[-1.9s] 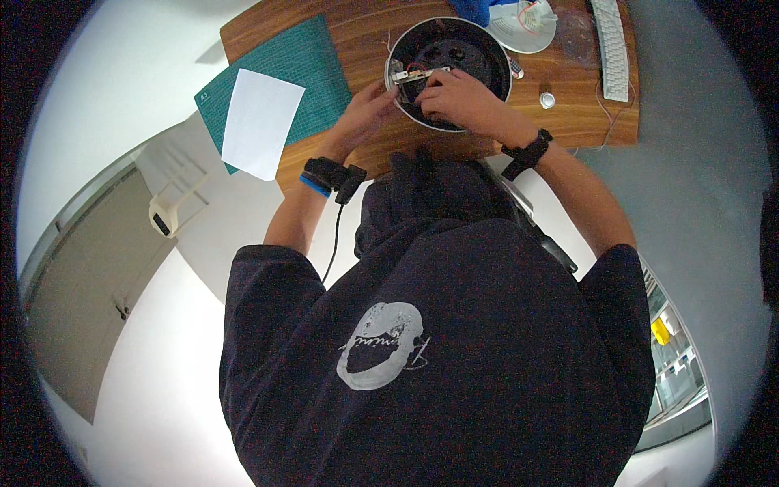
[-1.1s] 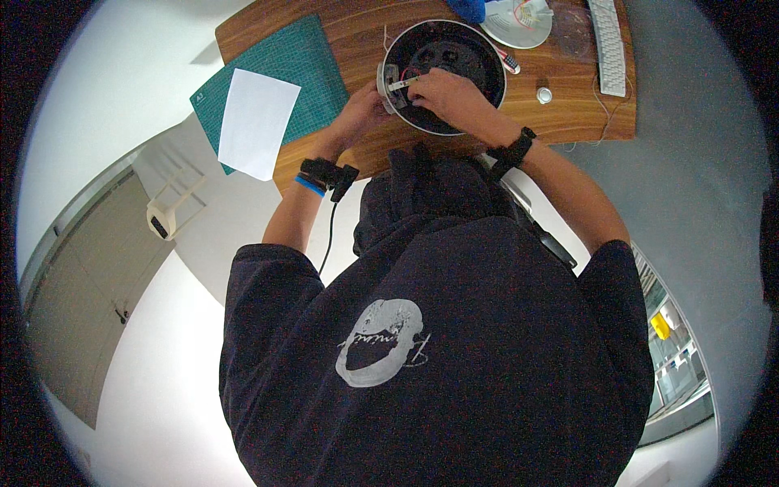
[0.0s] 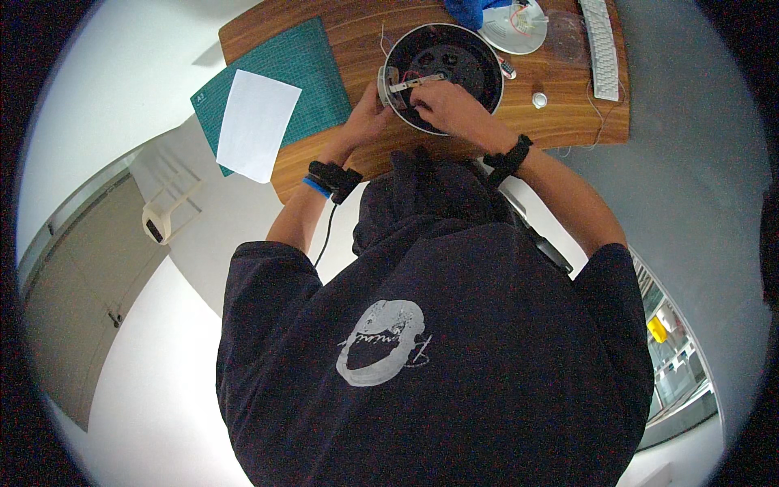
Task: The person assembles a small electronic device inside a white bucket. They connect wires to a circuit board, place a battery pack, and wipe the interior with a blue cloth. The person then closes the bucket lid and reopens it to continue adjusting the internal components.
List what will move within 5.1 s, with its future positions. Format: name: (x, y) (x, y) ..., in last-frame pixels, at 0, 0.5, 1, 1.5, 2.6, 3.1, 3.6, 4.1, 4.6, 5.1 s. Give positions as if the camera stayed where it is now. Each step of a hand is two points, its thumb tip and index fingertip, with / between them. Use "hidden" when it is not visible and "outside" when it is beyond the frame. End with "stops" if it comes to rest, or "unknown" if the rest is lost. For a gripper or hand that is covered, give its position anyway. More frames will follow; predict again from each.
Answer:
white bucket-shaped cooker body with black interior: (443, 79) (442, 78) (443, 75) (443, 72) (461, 70) (471, 74) stops
left hand: (397, 104)/(392, 78) (397, 101)/(391, 76) (399, 102)/(393, 79) (399, 97)/(392, 73) (417, 93)/(409, 65) (420, 90)/(416, 67) (419, 89)/(416, 68) (416, 93)/(419, 76) stops
right hand: (419, 107)/(417, 102) (417, 106)/(412, 101) (411, 95)/(410, 94) (408, 97)/(409, 95) (417, 87)/(412, 84) (425, 91)/(419, 86) (425, 97)/(416, 92) (427, 95)/(425, 90) (429, 89)/(427, 83) (432, 89)/(437, 82)

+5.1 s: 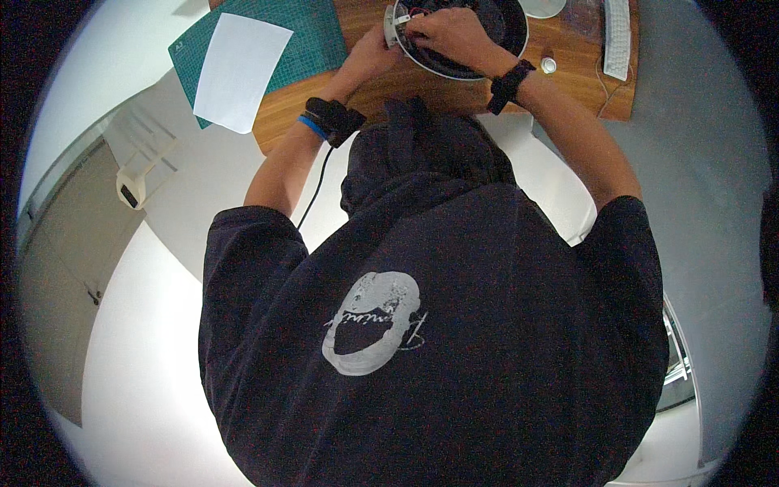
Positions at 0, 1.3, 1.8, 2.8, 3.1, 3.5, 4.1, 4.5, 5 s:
right hand: (418, 39)/(424, 31) (412, 37)/(413, 25) (410, 36)/(421, 33) (410, 38)/(414, 37) stops

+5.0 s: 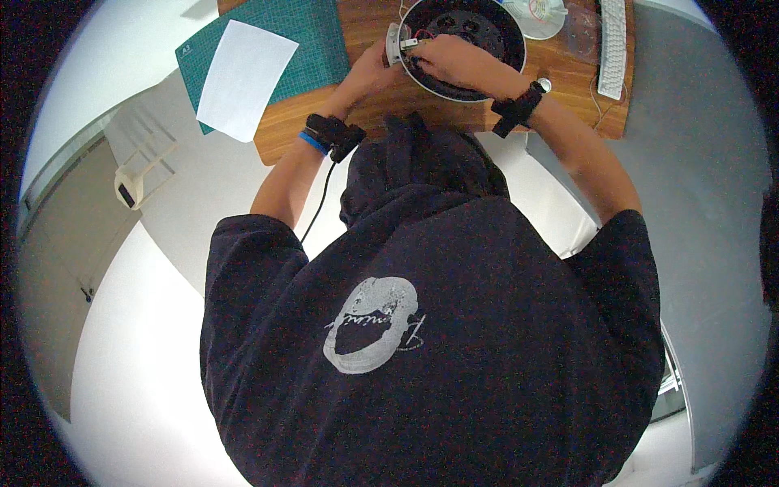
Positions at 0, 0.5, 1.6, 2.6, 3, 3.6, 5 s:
white bucket-shaped cooker body with black interior: (463, 43) (458, 45) (460, 39) (456, 40) (449, 28) (423, 28) (438, 26)
left hand: (405, 65)/(403, 45) (406, 67)/(405, 49) (409, 51)/(412, 49) (405, 50)/(410, 48) (398, 39)/(403, 35) (372, 48)/(379, 41) (387, 38)/(392, 33)
right hand: (420, 64)/(413, 58) (415, 71)/(406, 61) (417, 58)/(406, 54) (416, 60)/(406, 54) (409, 47)/(400, 41) (412, 33)/(403, 32) (551, 60)/(554, 51)

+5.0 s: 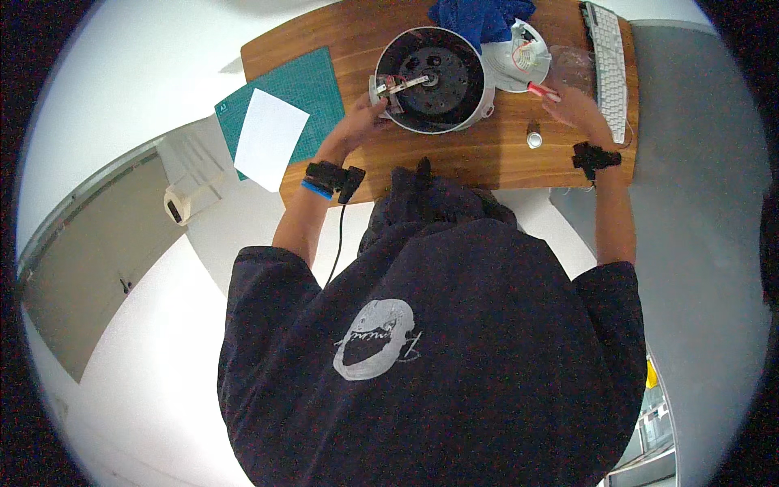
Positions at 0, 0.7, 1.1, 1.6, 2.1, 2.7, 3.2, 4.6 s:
red-handled screwdriver: (542, 91) (451, 90) (444, 99) (437, 102) (435, 101) (433, 101) (432, 100) (517, 87)
right hand: (543, 98)/(547, 87) (467, 96)/(471, 80) (456, 102)/(456, 88) (447, 105)/(445, 91) (441, 104)/(439, 88) (440, 103)/(437, 87) (436, 103)/(437, 91) (516, 92)/(527, 83)

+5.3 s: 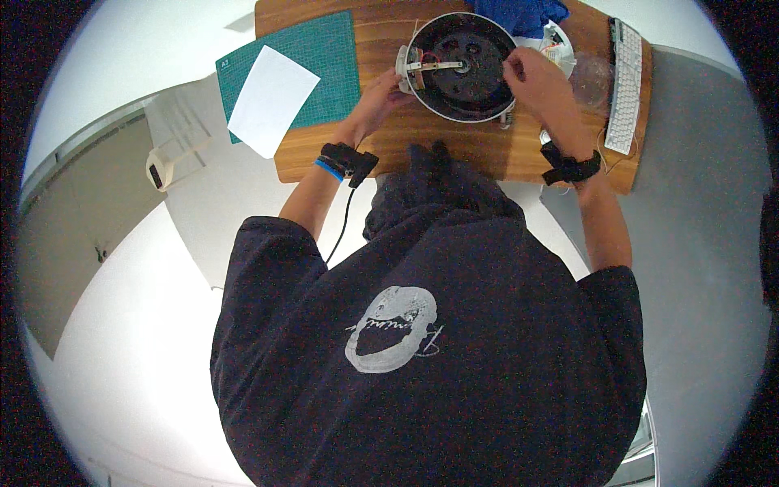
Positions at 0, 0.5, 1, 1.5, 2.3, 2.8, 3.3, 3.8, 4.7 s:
white bucket-shaped cooker body with black interior: (461, 67) (467, 64) (468, 65) (467, 63) (459, 60) (454, 62) (454, 66) (450, 67) (445, 67)
left hand: (400, 74)/(414, 68) (400, 71)/(414, 67) (403, 74)/(415, 68) (405, 75)/(412, 65) (415, 84)/(414, 66) (408, 77)/(409, 70) (402, 80)/(393, 74) (401, 78)/(385, 73) (398, 79)/(390, 78)
right hand: (508, 63)/(516, 61) (430, 83)/(437, 81) (420, 80)/(428, 77) (418, 78)/(424, 77) (415, 75)/(415, 70) (415, 78)/(409, 71) (410, 81)/(409, 74) (411, 84)/(408, 75) (408, 84)/(406, 84)

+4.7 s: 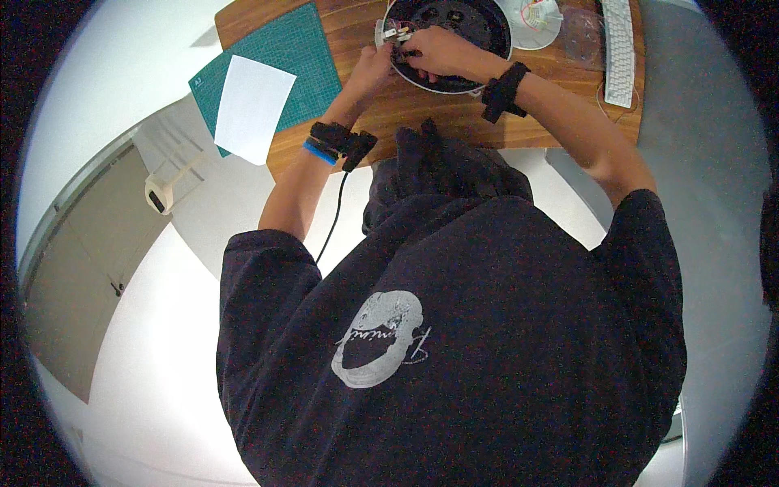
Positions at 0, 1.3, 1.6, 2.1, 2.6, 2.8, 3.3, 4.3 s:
left hand: (397, 53)/(390, 53) (396, 44)/(402, 48) (401, 49)/(400, 51) (395, 44)/(406, 50) (395, 50)/(399, 49) (394, 50)/(397, 49) (402, 51)/(391, 48) (378, 49)/(387, 53)
right hand: (408, 56)/(407, 57) (414, 50)/(414, 46) (414, 50)/(416, 47) (416, 50)/(420, 48) (414, 54)/(419, 51) (414, 55)/(420, 52) (489, 18)/(499, 22) (488, 79)/(504, 57)

